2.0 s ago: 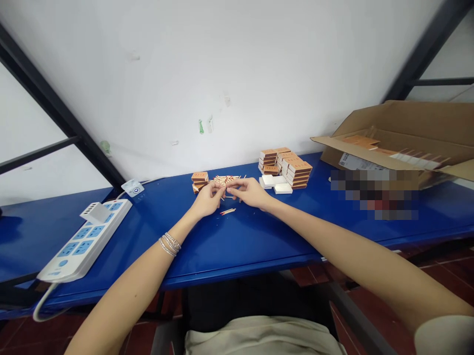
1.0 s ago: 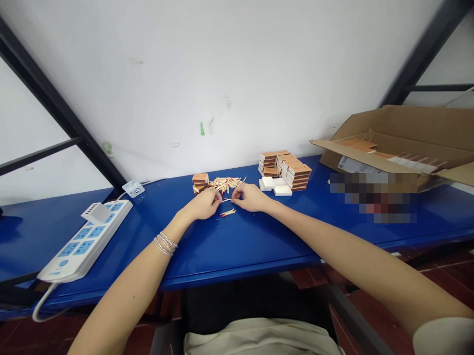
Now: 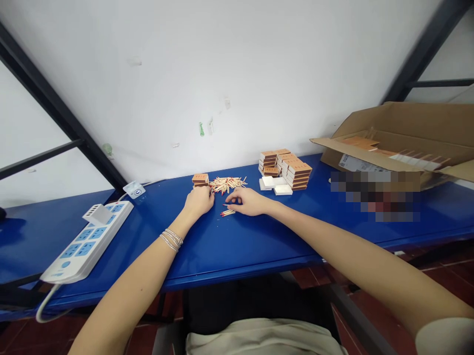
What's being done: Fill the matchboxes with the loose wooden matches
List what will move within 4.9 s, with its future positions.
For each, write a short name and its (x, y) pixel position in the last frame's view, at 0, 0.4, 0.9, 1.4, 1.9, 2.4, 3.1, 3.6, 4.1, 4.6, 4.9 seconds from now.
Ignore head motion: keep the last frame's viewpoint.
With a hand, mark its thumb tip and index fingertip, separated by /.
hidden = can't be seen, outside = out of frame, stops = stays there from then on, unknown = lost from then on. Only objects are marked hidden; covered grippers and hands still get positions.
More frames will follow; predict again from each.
red-tipped wooden match: hidden hidden (226, 191) (227, 201) hidden hidden hidden hidden hidden hidden hidden
red-tipped wooden match: hidden hidden hidden hidden hidden hidden hidden (229, 190) (227, 194) (223, 207) (227, 210)
left hand: (213, 193)/(211, 196) (211, 191)/(209, 194) (225, 188)/(223, 193) (217, 196)/(216, 192) (219, 195)/(219, 195) (216, 194)/(212, 193) (213, 194)/(211, 195) (230, 191)/(228, 196) (226, 196)/(219, 191) (214, 194)/(214, 194) (215, 194)/(214, 196)
right hand: (229, 207)/(226, 205) (231, 209)/(229, 211) (228, 193)/(225, 194) (230, 205)/(230, 204) (231, 199)/(230, 197) (235, 198)/(235, 199) (237, 196)/(238, 197) (228, 189)/(230, 189) (229, 196)/(228, 192) (226, 207)/(222, 206) (231, 208)/(225, 212)

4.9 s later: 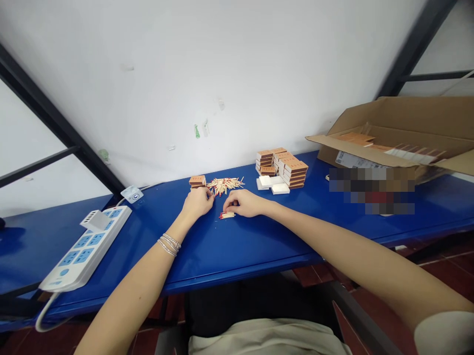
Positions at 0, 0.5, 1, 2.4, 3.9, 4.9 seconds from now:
right hand: (228, 210)/(223, 213) (232, 208)/(228, 210) (238, 198)/(235, 199) (239, 189)/(234, 183) (237, 188)/(239, 189) (239, 180)/(238, 183)

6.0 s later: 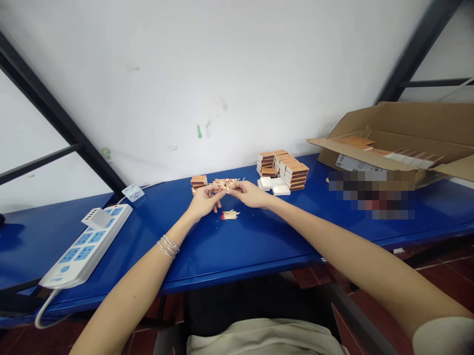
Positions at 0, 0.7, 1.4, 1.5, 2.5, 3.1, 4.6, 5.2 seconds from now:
small bunch of wooden matches: (223, 190) (222, 191) (215, 191) (215, 191) (214, 186) (221, 192) (223, 192) hidden
left hand: (230, 192)/(225, 194) (229, 192)/(224, 196) (225, 189)/(219, 194) (225, 189)/(219, 194) (221, 185)/(216, 189) (228, 196)/(223, 198) (226, 194)/(229, 182) (218, 193)/(221, 186)
right hand: (228, 191)/(233, 196) (228, 191)/(231, 195) (233, 208)/(232, 210) (233, 208)/(232, 210) (232, 197)/(232, 198) (230, 190)/(232, 191) (229, 194)/(230, 197) (236, 195)/(236, 194)

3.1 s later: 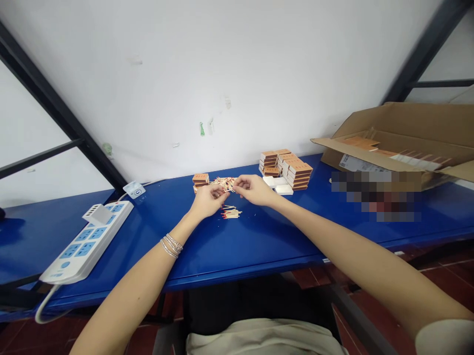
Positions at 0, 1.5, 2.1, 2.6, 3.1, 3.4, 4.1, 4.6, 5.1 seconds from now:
left hand: (230, 194)/(226, 196) (228, 193)/(232, 181) (220, 191)/(223, 184) (221, 192)/(222, 185) (220, 193)/(222, 186) (220, 193)/(221, 186) (228, 188)/(227, 191) (224, 184)/(224, 186) (220, 184)/(222, 186)
right hand: (233, 188)/(234, 190) (232, 193)/(232, 195) (238, 193)/(239, 193) (232, 187)/(235, 189) (232, 186)/(233, 183) (236, 188)/(236, 181) (230, 182)/(231, 187) (224, 187)/(223, 188) (224, 187)/(221, 187)

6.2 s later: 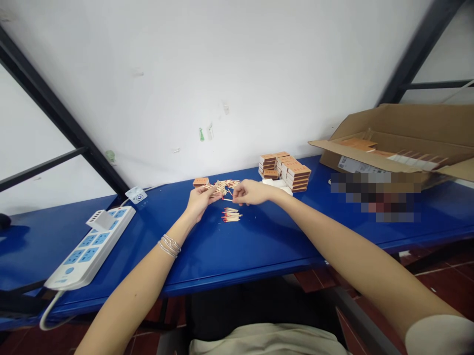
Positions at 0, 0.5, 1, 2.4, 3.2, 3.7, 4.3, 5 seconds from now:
left hand: (218, 186)/(218, 189) (228, 192)/(226, 195) stops
right hand: (234, 203)/(236, 205) (227, 197)/(229, 198) (236, 210)/(237, 210) (224, 203)/(227, 201) (228, 201)/(225, 202) (228, 202)/(225, 204) (234, 203)/(231, 204) (229, 202)/(227, 201)

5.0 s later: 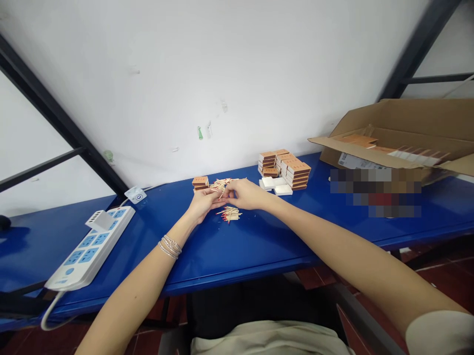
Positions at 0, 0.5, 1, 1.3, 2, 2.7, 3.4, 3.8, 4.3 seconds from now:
small bunch of wooden matches: (219, 196) (221, 196) (220, 196) (221, 190) (223, 186) (228, 181) (225, 187) (226, 187) (225, 200)
left hand: (224, 192)/(223, 193) (224, 194)/(226, 193) (229, 192)/(226, 193) (230, 195)/(229, 196) (225, 189)/(225, 191) (210, 178)/(222, 182) (208, 178)/(223, 185) (202, 175)/(216, 182) (204, 176)/(217, 184)
right hand: (228, 200)/(226, 200) (227, 197)/(221, 199) (229, 205)/(228, 205) (227, 192)/(227, 192) (227, 190)/(227, 189) (232, 182)/(229, 181) (227, 194)/(223, 196) (227, 189)/(229, 190) (226, 205)/(227, 201)

